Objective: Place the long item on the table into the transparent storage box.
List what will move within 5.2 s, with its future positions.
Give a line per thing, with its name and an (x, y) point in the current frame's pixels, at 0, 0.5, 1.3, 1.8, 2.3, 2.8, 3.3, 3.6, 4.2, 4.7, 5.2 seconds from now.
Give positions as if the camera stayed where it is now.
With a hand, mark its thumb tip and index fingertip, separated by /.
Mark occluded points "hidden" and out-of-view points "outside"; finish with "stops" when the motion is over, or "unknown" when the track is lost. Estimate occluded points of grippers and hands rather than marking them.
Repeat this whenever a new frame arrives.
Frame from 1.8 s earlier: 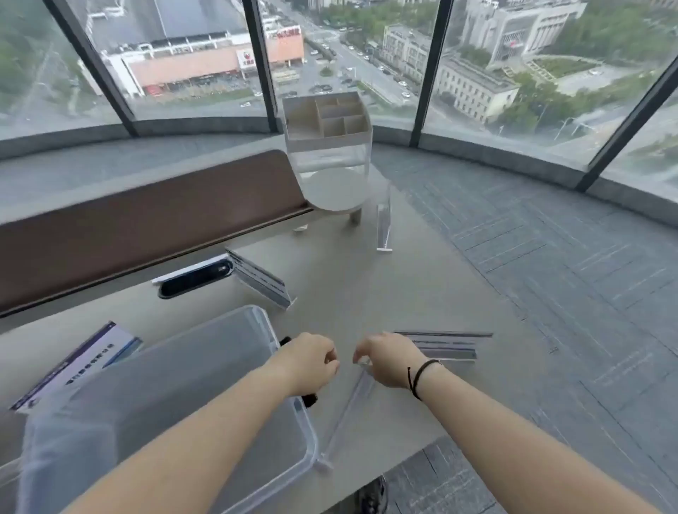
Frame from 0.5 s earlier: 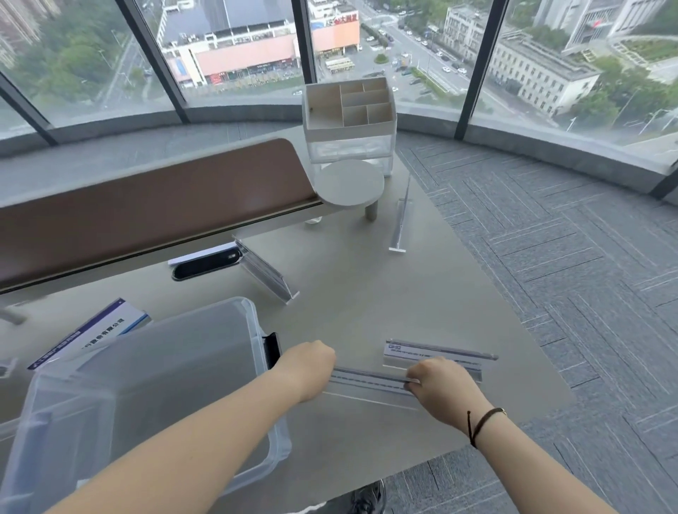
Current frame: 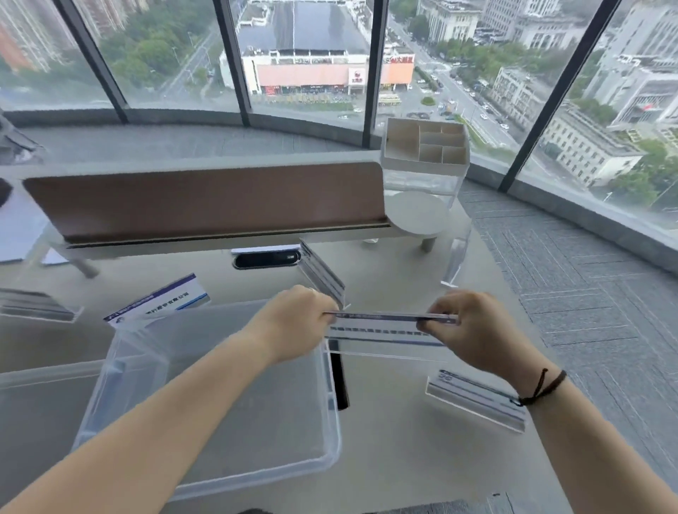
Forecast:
clear acrylic nameplate stand: (383, 333) (218, 376) (219, 408) (197, 409) (158, 410) (149, 413) (147, 429) (146, 438) stops
clear acrylic nameplate stand: (477, 400) (477, 400) (477, 400) (477, 400) (477, 400) (477, 400) (477, 400) (477, 400) (481, 399) (484, 399) (451, 358)
left hand: (330, 311)/(323, 329) (169, 362)/(176, 370) (145, 382)/(155, 384) (98, 372)/(106, 348) (94, 372)/(104, 348) (92, 372)/(105, 347) (189, 350)/(190, 324) (350, 334)/(356, 321) (442, 373)/(445, 378) (443, 375)/(451, 379) (408, 330)/(417, 338)
right hand: (418, 325)/(429, 326) (249, 359)/(263, 356) (241, 385)/(271, 372) (190, 390)/(213, 380) (140, 392)/(167, 381) (129, 393)/(154, 382) (228, 348)/(223, 352) (416, 337)/(408, 338) (517, 395)/(516, 408) (512, 402)/(516, 406) (485, 355)/(499, 365)

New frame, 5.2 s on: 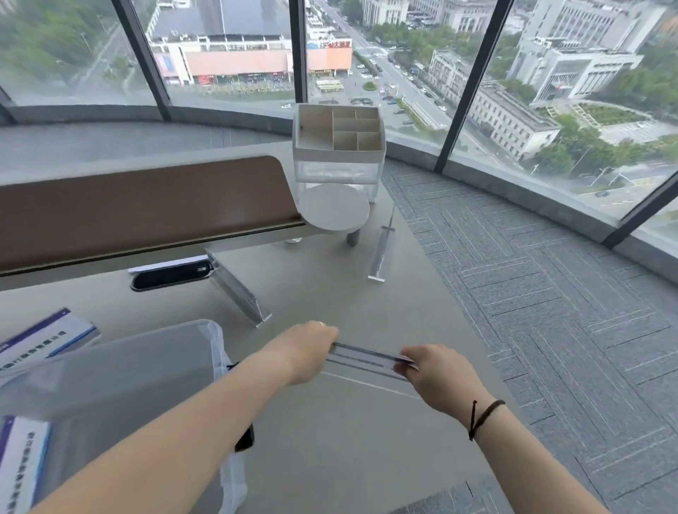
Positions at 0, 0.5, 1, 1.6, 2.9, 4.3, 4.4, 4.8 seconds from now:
clear acrylic nameplate stand: (367, 367) (188, 373) (112, 448) (106, 463) (63, 476) (46, 512) stops
clear acrylic nameplate stand: (237, 288) (237, 288) (237, 288) (237, 288) (237, 288) (249, 300) (256, 307) (265, 309)
left hand: (315, 344)/(325, 353) (112, 339)/(134, 346) outside outside outside (183, 303)/(178, 284) (196, 300)/(192, 282) (218, 303)/(217, 309)
right hand: (397, 360)/(412, 368) (162, 373)/(188, 372) (82, 447)/(92, 459) (51, 484)/(83, 456) (8, 493)/(50, 455) (280, 281)/(274, 286) (287, 279)/(278, 285) (291, 283)/(287, 288)

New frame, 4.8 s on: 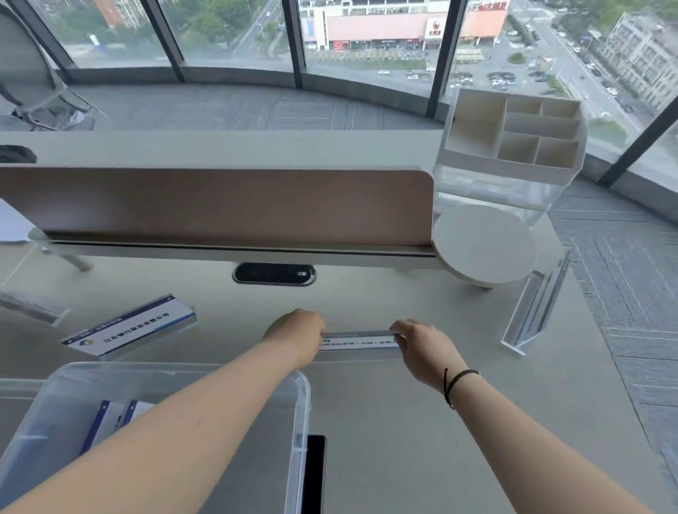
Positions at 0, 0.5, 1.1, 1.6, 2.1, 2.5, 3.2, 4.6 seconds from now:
clear acrylic nameplate stand: (359, 346) (360, 321) (225, 350) (138, 451) (199, 481) (201, 482) (174, 476) (176, 466)
left hand: (311, 338)/(309, 347) (304, 309)/(304, 321) (126, 348)/(144, 347) (53, 450)/(68, 442) (73, 502)/(92, 432) (74, 507)/(98, 439) (74, 508)/(97, 440) (31, 470)/(75, 443)
right hand: (400, 334)/(393, 337) (407, 314)/(401, 311) (228, 364)/(247, 360) (105, 471)/(125, 482) (187, 493)/outside (172, 498)/outside (117, 496)/(147, 478) (74, 458)/(118, 466)

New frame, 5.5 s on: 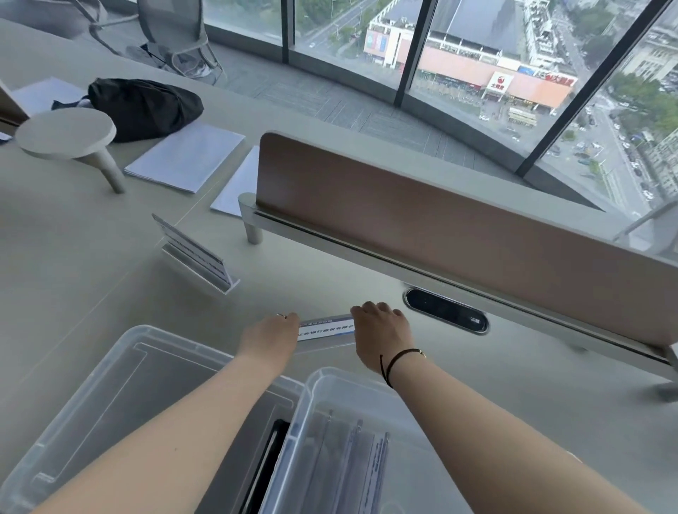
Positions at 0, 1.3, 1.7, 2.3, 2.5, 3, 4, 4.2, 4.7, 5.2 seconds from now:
clear acrylic nameplate stand: (325, 332) (477, 418) outside outside outside outside outside stops
left hand: (275, 339)/(287, 324) (456, 370)/(448, 352) outside/(407, 451) outside/(392, 476) outside/(391, 474) outside/(393, 474) outside/(387, 474) outside/(387, 473) (487, 487)/(467, 422) outside
right hand: (369, 328)/(359, 322) (519, 448)/(548, 488) outside outside outside outside/(430, 507) outside/(408, 493) outside/(413, 507) outside outside

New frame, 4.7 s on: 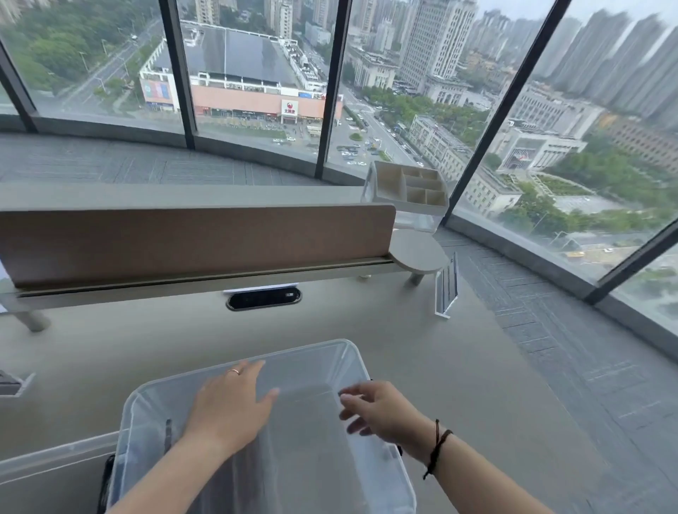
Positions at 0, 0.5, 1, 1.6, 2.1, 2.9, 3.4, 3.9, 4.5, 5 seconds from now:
clear acrylic nameplate stand: (446, 286) (446, 286) (449, 285) (467, 317) (463, 329) (430, 324) (305, 392) (288, 437) (308, 438) (298, 449)
left hand: (276, 385)/(261, 356) (399, 301)/(382, 290) (420, 288)/(412, 280) (462, 301)/(457, 282) (440, 313)/(442, 316) (393, 305)/(393, 315) (252, 376)/(258, 386) (256, 415)/(255, 412) (264, 468)/(253, 414) (264, 470)/(253, 416)
right hand: (343, 400)/(338, 401) (459, 295)/(463, 296) (459, 289)/(461, 291) (498, 312)/(506, 315) (490, 318)/(491, 325) (465, 307)/(478, 314) (349, 369)/(363, 373) (321, 434)/(337, 439) (321, 440)/(325, 451) (301, 461)/(302, 461)

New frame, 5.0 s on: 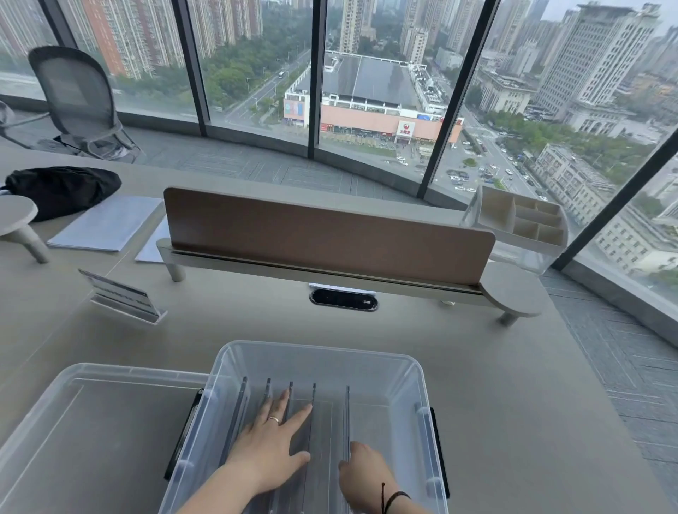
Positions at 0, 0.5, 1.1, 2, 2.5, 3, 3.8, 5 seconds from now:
clear acrylic nameplate stand: (344, 445) (336, 443) (329, 444) (336, 447) hidden hidden hidden hidden
clear acrylic nameplate stand: (123, 297) (123, 297) (123, 297) (123, 297) (123, 297) (132, 300) (137, 311) (361, 398)
left hand: (310, 451)/(311, 399) (311, 451)/(311, 399) (305, 458)/(306, 405) (229, 392)/(228, 383) (136, 305)/(138, 294) (91, 288)/(105, 266) (100, 290)/(98, 296) (364, 385)/(350, 379)
right hand: (344, 457)/(345, 459) (330, 459)/(332, 455) (320, 455)/(343, 438) (269, 381)/(269, 377) (180, 321)/(182, 310) (131, 297)/(144, 288) (150, 289)/(150, 295) (369, 384)/(388, 410)

